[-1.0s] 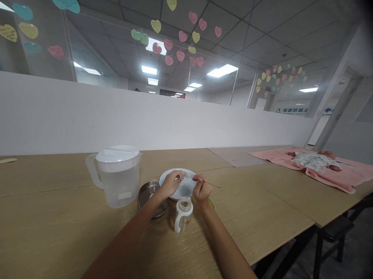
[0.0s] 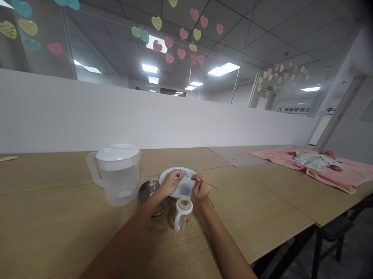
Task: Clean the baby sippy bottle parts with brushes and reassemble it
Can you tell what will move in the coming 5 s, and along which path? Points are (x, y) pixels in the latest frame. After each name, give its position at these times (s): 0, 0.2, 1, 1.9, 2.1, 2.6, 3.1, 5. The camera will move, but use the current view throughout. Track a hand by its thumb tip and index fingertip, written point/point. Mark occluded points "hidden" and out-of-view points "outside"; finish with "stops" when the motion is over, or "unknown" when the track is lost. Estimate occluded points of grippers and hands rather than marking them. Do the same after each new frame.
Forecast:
thin wire cleaning brush: (204, 182) (204, 183) (199, 175) hidden hidden hidden (186, 183) (186, 183)
clear silicone nipple: (184, 175) (184, 176) (188, 176) (190, 170) (193, 169) (185, 167) (180, 180) hidden
left hand: (185, 175)/(188, 176) (185, 175)/(188, 176) (187, 175)/(190, 181) (187, 172)/(189, 178) (187, 174)/(191, 175) (179, 171)/(184, 170) (177, 181)/(179, 184) (195, 183)/(198, 185)
right hand: (197, 180)/(192, 181) (197, 180)/(191, 181) (194, 176)/(189, 177) (192, 175)/(189, 174) (201, 170)/(197, 171) (226, 172)/(221, 175) (211, 173)/(207, 177) unknown

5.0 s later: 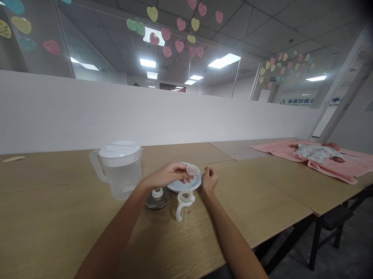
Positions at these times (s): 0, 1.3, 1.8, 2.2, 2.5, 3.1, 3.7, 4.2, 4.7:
white screw collar ring: (157, 192) (158, 194) (186, 171) (190, 170) (191, 172) (189, 178) stops
clear round bottle insert: (193, 170) (184, 197) stops
left hand: (194, 177)/(197, 178) (157, 188)/(161, 187) (182, 169)/(185, 171) (187, 170)/(188, 172) (188, 174)/(189, 177) (187, 182)/(189, 178) (185, 182)/(187, 182) (185, 181)/(187, 181) (184, 183)/(188, 186)

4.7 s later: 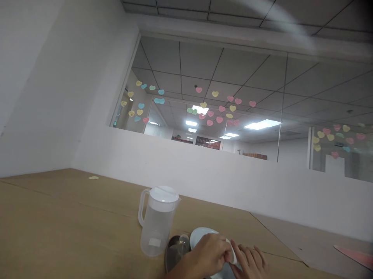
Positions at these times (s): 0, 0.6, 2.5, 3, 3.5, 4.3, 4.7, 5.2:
clear silicone nipple: hidden hidden (244, 242) (246, 242) (244, 241) (233, 276) (225, 265) (227, 265)
white screw collar ring: (231, 253) (240, 252) (244, 246) (247, 247) (245, 247) outside (223, 276) (225, 273)
right hand: (230, 256)/(230, 244) (240, 253)/(238, 242) (239, 244)/(248, 238) (240, 245)/(247, 237) (237, 243)/(245, 240) outside/(226, 266) (220, 277)/(218, 260) outside/(225, 248)

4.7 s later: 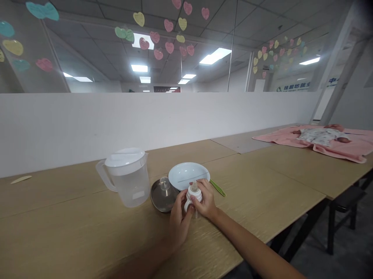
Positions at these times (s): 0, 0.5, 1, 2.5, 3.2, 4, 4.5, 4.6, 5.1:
clear dome bottle cap: (164, 184) (164, 184) (164, 184) (164, 184) (164, 184) (164, 184) (164, 184) (166, 184) (177, 184)
left hand: (193, 204)/(190, 191) (197, 208)/(191, 190) (192, 205)/(189, 190) (199, 209)/(196, 195) (197, 207)/(194, 192) (197, 207)/(192, 190) (178, 207)/(188, 192) (169, 193)/(181, 183) (167, 181)/(170, 172)
right hand: (192, 196)/(189, 185) (200, 193)/(193, 176) (203, 188)/(200, 177) (202, 192)/(196, 184) (201, 185)/(195, 181) (203, 182)/(196, 190) (203, 180)/(196, 187) (202, 180)/(195, 186) (200, 183)/(193, 182)

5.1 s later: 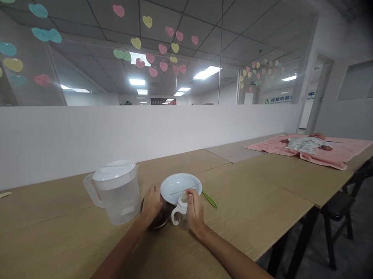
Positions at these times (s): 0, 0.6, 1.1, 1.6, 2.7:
sippy bottle with white handles: (182, 215) (183, 220) (184, 215) (184, 215) (190, 217)
clear dome bottle cap: (168, 198) (183, 197) (184, 201) (185, 199) (198, 198)
left hand: (160, 194)/(163, 184) (185, 200)/(180, 182) (187, 205)/(189, 192) (186, 216)/(180, 195) (191, 225)/(188, 201)
right hand: (191, 195)/(184, 194) (178, 205)/(189, 187) (181, 204)/(183, 190) (180, 204)/(184, 190) (190, 203)/(199, 189)

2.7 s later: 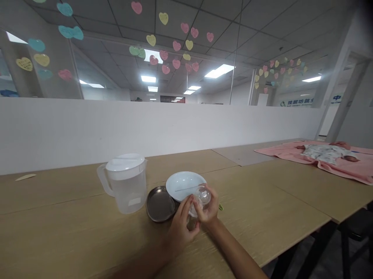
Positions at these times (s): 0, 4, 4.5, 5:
clear dome bottle cap: (203, 196) (180, 190) stops
left hand: (194, 221)/(193, 198) (195, 219)/(193, 196) (192, 220)/(183, 193) (196, 219)/(184, 190)
right hand: (195, 200)/(205, 187) (191, 183)/(190, 183) (187, 202)/(192, 186) (198, 199)/(197, 184)

